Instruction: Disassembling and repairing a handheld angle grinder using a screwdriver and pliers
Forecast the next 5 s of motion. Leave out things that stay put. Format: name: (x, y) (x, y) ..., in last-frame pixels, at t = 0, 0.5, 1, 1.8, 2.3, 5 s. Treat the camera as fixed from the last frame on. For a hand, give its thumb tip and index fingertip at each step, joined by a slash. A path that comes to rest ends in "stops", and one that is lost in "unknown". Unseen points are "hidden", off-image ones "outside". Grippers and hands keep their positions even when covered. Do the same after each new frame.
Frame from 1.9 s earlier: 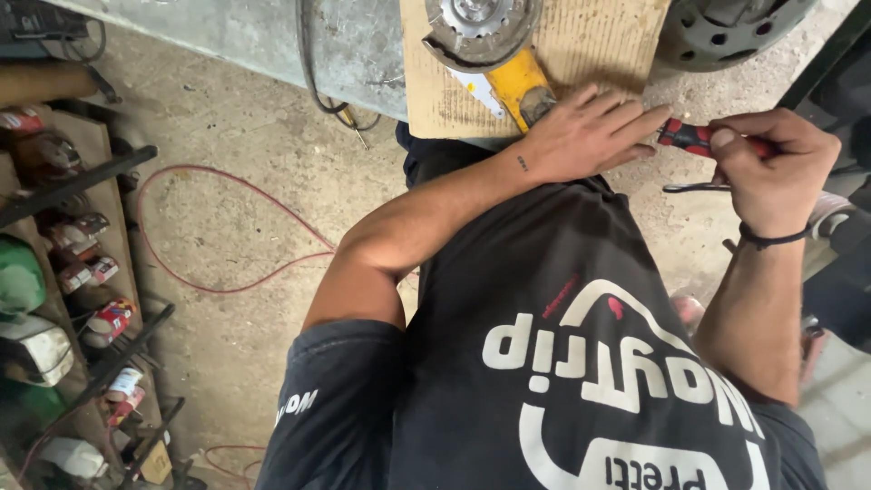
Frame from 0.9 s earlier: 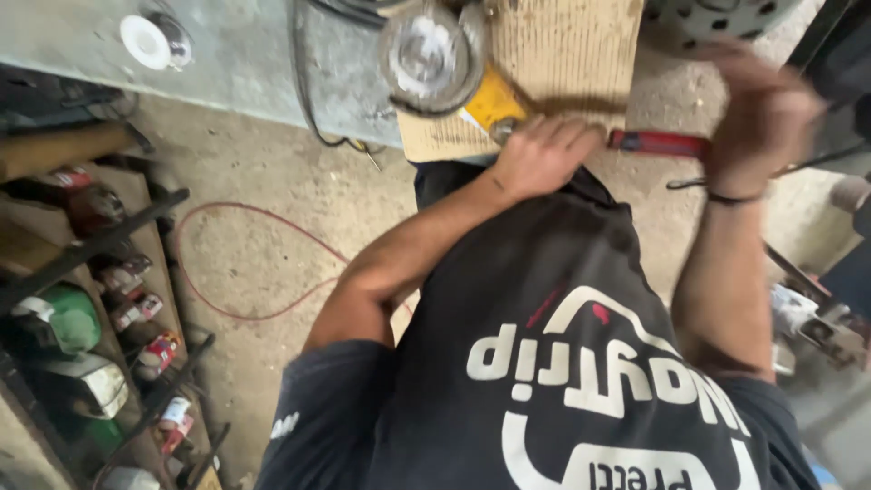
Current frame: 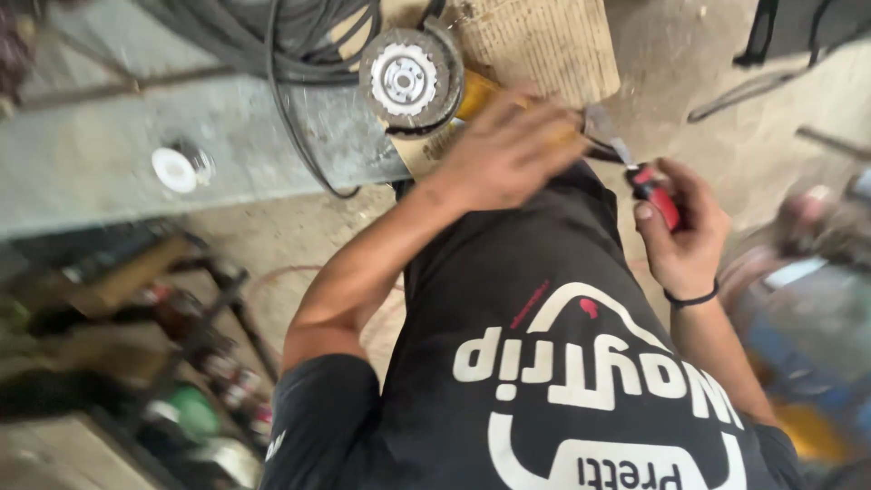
yellow angle grinder: (474, 97) (498, 98) (503, 90) (491, 77) stops
red and black screwdriver: (634, 173) (526, 260) (479, 208) (510, 232) (513, 214) (579, 167)
left hand: (558, 156)/(582, 132) (443, 132)/(475, 80) (444, 131)/(477, 84) (493, 215)/(532, 213) (500, 223)/(518, 203) (569, 181)/(586, 150)
right hand: (641, 206)/(663, 172) (502, 263)/(516, 242) (470, 235)/(483, 221) (505, 230)/(515, 218) (510, 223)/(518, 214) (708, 219)/(686, 183)

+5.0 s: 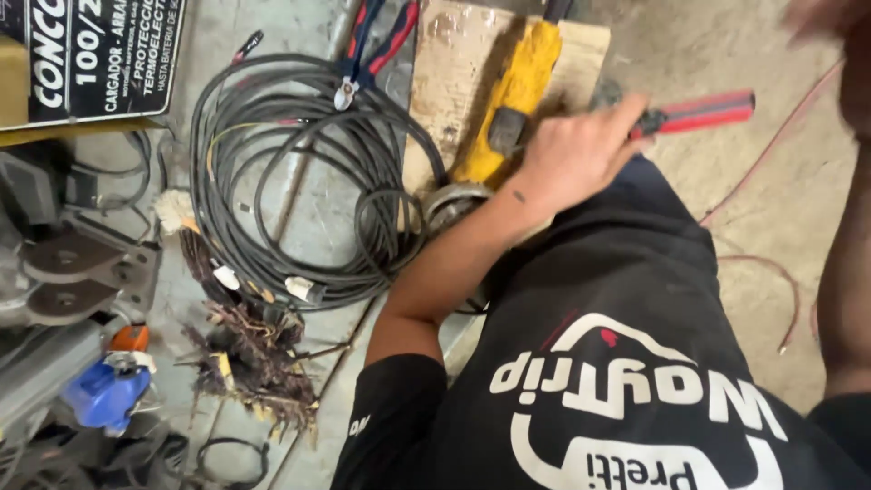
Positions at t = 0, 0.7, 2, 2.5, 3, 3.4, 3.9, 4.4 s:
red and black screwdriver: (645, 124) (657, 113) (660, 121) (626, 120) (624, 112) (595, 110) (649, 124) outside
left hand: (649, 141)/(636, 107) (666, 136)/(647, 99) (664, 146)/(656, 110) (664, 144)/(620, 104) (660, 133)/(614, 99) (636, 124)/(612, 103) (642, 130)/(641, 105) (567, 125)/(563, 112)
right hand: (854, 31)/(786, 9) (714, 60)/(715, 87) unknown

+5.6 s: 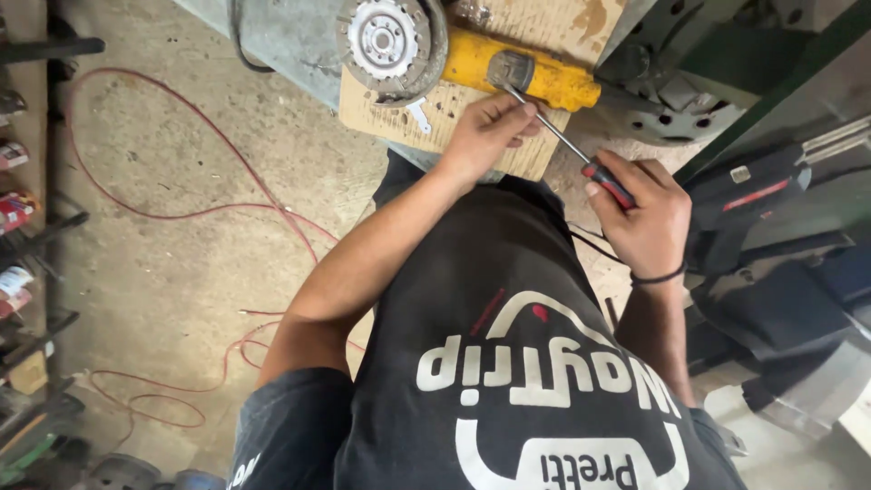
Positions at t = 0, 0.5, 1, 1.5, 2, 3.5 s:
red and black screwdriver: (589, 163) (597, 166) (591, 155) (605, 154) (587, 148) (538, 170)
left hand: (532, 107)/(539, 112) (543, 105)/(547, 118) (537, 101)/(537, 121) (540, 107)/(541, 123) (524, 97)/(526, 116) (492, 117)/(508, 34)
right hand: (590, 183)/(599, 154) (598, 178)/(608, 149) (596, 171)/(603, 142) (607, 166)/(614, 138) (590, 160)/(597, 135) (539, 213)/(547, 165)

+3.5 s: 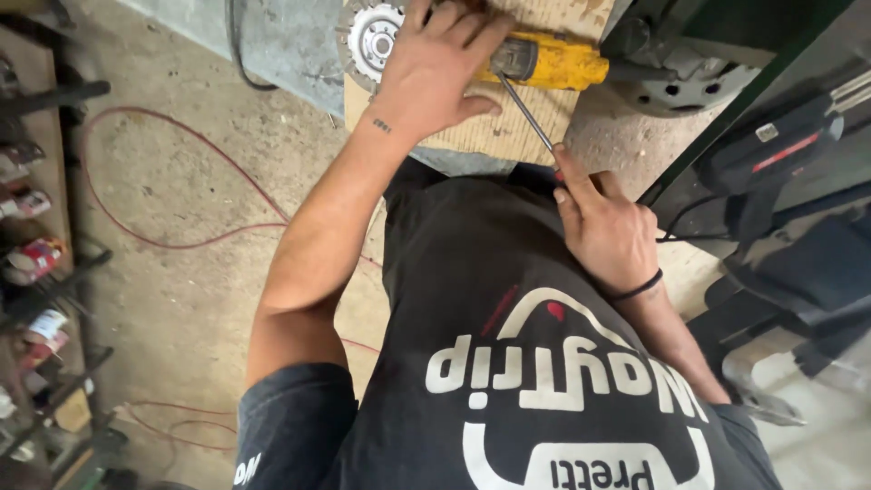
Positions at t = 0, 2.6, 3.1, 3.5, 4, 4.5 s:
red and black screwdriver: (554, 151) (544, 150) (533, 113) (548, 156) (597, 183) (611, 174)
right hand: (560, 195)/(563, 146) (545, 188)/(552, 148) (535, 162)/(541, 119) (550, 189)/(557, 149) (594, 206)/(604, 172) (606, 196)/(616, 161)

